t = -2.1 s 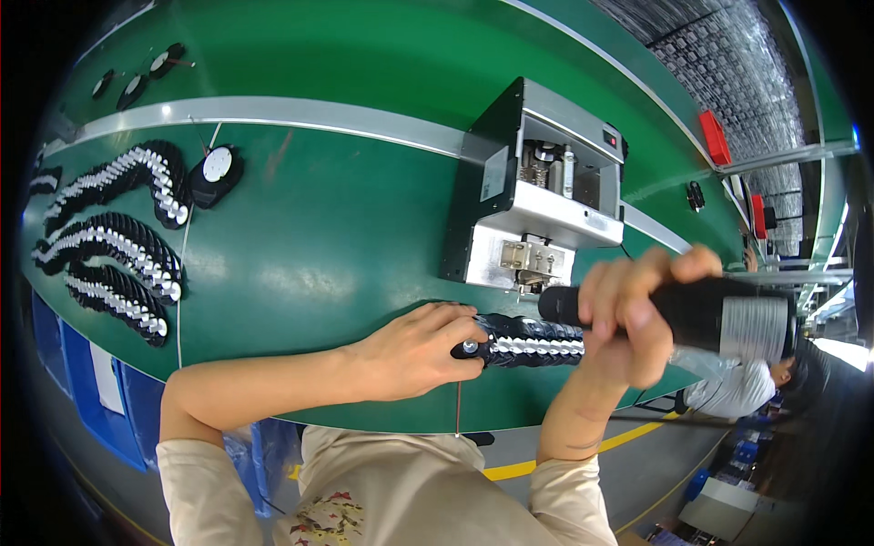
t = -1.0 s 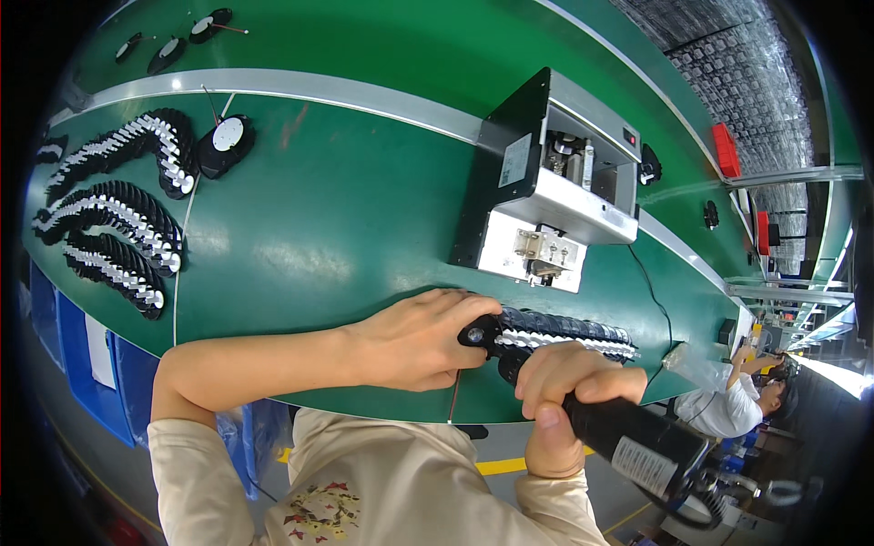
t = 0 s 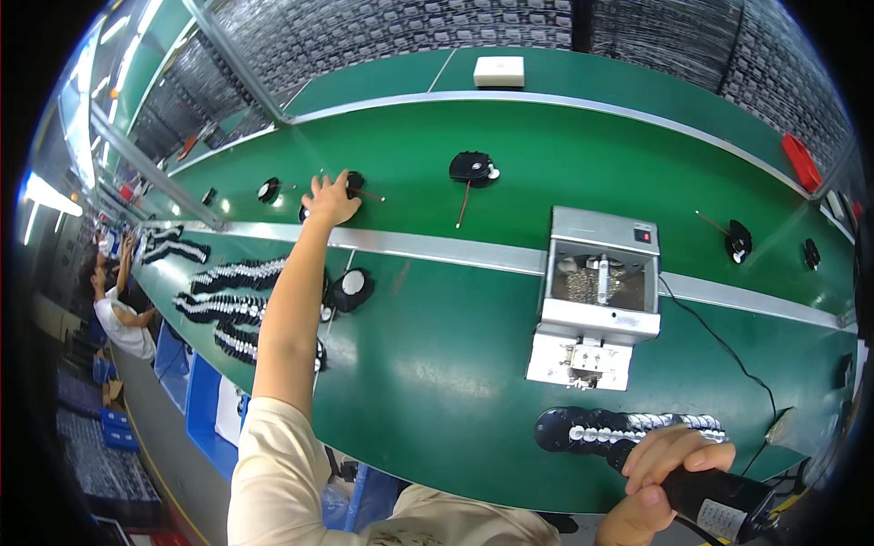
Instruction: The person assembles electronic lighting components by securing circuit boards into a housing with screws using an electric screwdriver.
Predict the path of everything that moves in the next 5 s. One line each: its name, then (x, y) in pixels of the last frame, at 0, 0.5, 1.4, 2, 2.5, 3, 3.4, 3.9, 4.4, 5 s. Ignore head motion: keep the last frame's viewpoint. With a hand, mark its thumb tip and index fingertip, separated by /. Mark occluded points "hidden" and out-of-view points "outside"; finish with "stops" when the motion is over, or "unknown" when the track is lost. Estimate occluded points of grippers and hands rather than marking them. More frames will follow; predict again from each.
black electric screwdriver: (694, 491) (697, 497) (704, 481) (692, 379) (652, 454) (629, 460) (658, 448) (669, 373) (633, 465) (618, 480)
black oval housing with red wire: (351, 184) (392, 237) (549, 427) (537, 426) (534, 425) (533, 425) (534, 425) (532, 424) (536, 426) (534, 418)
left hand: (352, 202)/(346, 172) (397, 310)/(437, 252) (534, 453)/(557, 447) (528, 454)/(545, 446) (532, 453)/(550, 447) (532, 454)/(551, 447) (535, 454)/(551, 447) (536, 453)/(549, 446) (538, 453)/(549, 447) (526, 454)/(549, 444)
right hand: (639, 489)/(695, 456) (634, 494)/(687, 465) (651, 484)/(711, 445) (631, 363)/(680, 309) (600, 445)/(649, 408) (570, 442)/(615, 422) (609, 444)/(676, 398) (628, 372)/(670, 318) (582, 463)/(636, 434) (567, 487)/(621, 456)

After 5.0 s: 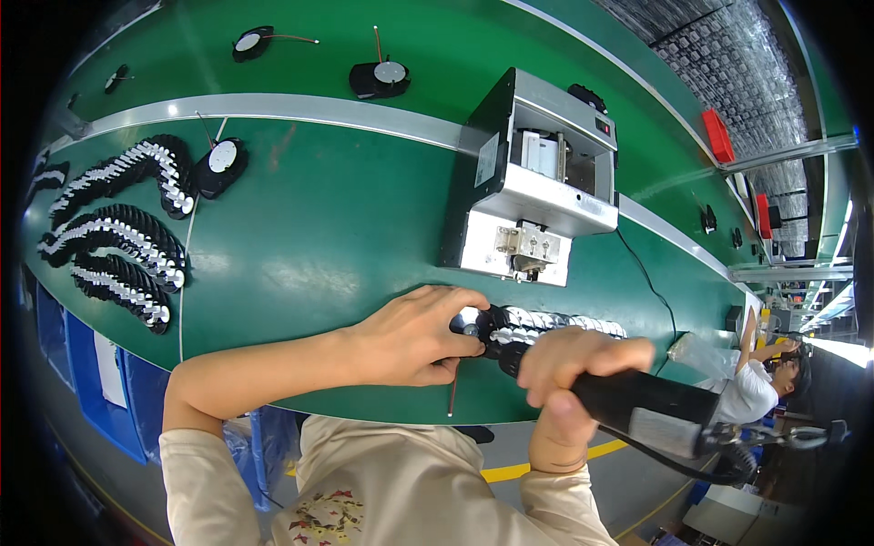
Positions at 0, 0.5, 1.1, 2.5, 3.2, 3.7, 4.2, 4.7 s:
black electric screwdriver: (617, 396) (689, 396) (675, 391) (666, 393) (674, 395) (679, 389) (702, 303) (682, 287)
black oval housing with red wire: (468, 324) (359, 90) (516, 56) stops
black oval housing with red wire: (251, 42) (251, 42) (243, 80) (220, 119) stops
black oval housing with red wire: (380, 78) (380, 78) (380, 78) (361, 260) (466, 335) (468, 330) (463, 333) (459, 339)
left hand: (450, 365)/(478, 353) (302, 131)/(356, 94) (259, 73)/(257, 32) (339, 284)/(365, 277) (465, 371)/(485, 361) (456, 364)/(485, 356) (455, 366)/(473, 358) (457, 366)/(470, 360)
right hand: (554, 410)/(616, 369) (639, 397)/(693, 359) (624, 392)/(665, 355) (603, 401)/(649, 359) (603, 395)/(660, 361) (616, 390)/(668, 358) (666, 285)/(718, 225) (627, 279)/(672, 226)

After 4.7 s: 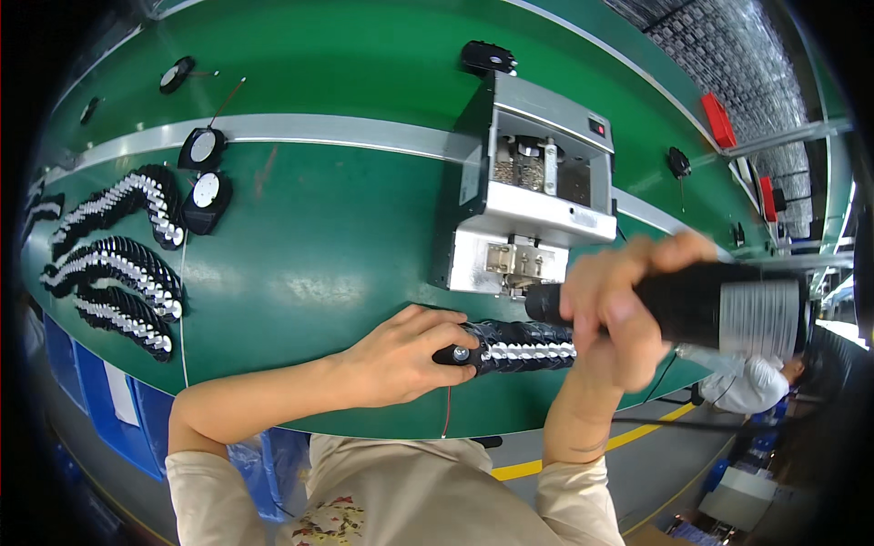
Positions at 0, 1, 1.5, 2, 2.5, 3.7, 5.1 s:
black electric screwdriver: (680, 307) (605, 404) (688, 306) (628, 411) (599, 446) (662, 410) (673, 418)
black oval housing with red wire: (456, 351) (459, 350) (461, 351) (464, 349) (464, 353) (552, 64) (552, 64)
black oval housing with red wire: (176, 74) (176, 74) (176, 74) (176, 74) (176, 74) (307, 47) (505, 368)
left hand: (454, 379)/(468, 374) (451, 383)/(469, 376) (449, 381)/(472, 372) (456, 380)/(472, 374) (447, 388)/(474, 376) (308, 75)/(296, 43) (457, 390)/(481, 377)
right hand: (619, 300)/(669, 238) (519, 389)/(575, 360) (638, 279)/(696, 217) (583, 411)/(640, 365) (517, 431)/(575, 410) (598, 418)/(658, 373) (598, 422)/(662, 382)

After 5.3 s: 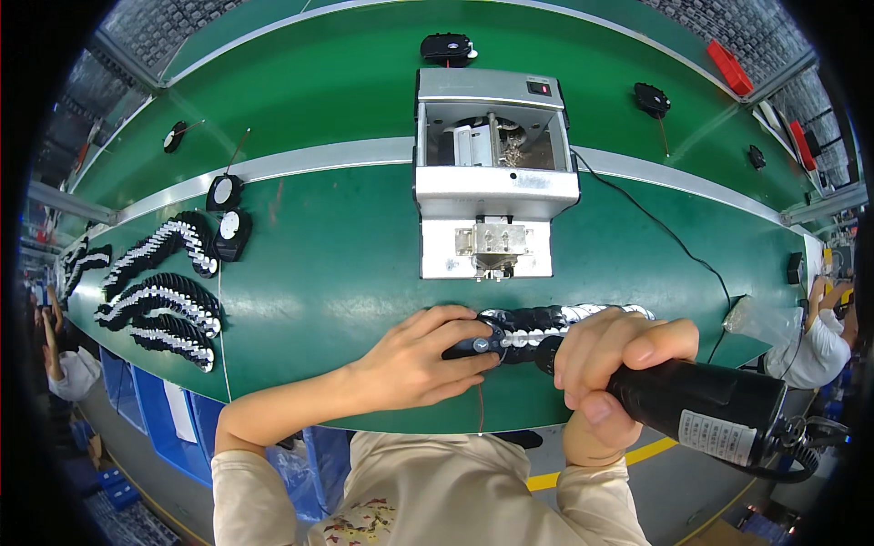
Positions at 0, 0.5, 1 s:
black electric screwdriver: (662, 396) (680, 329) (632, 194)
black oval housing with red wire: (471, 341) (464, 343) (442, 340)
right hand: (571, 400)/(635, 352) (614, 332)/(687, 213) (536, 206)/(578, 127)

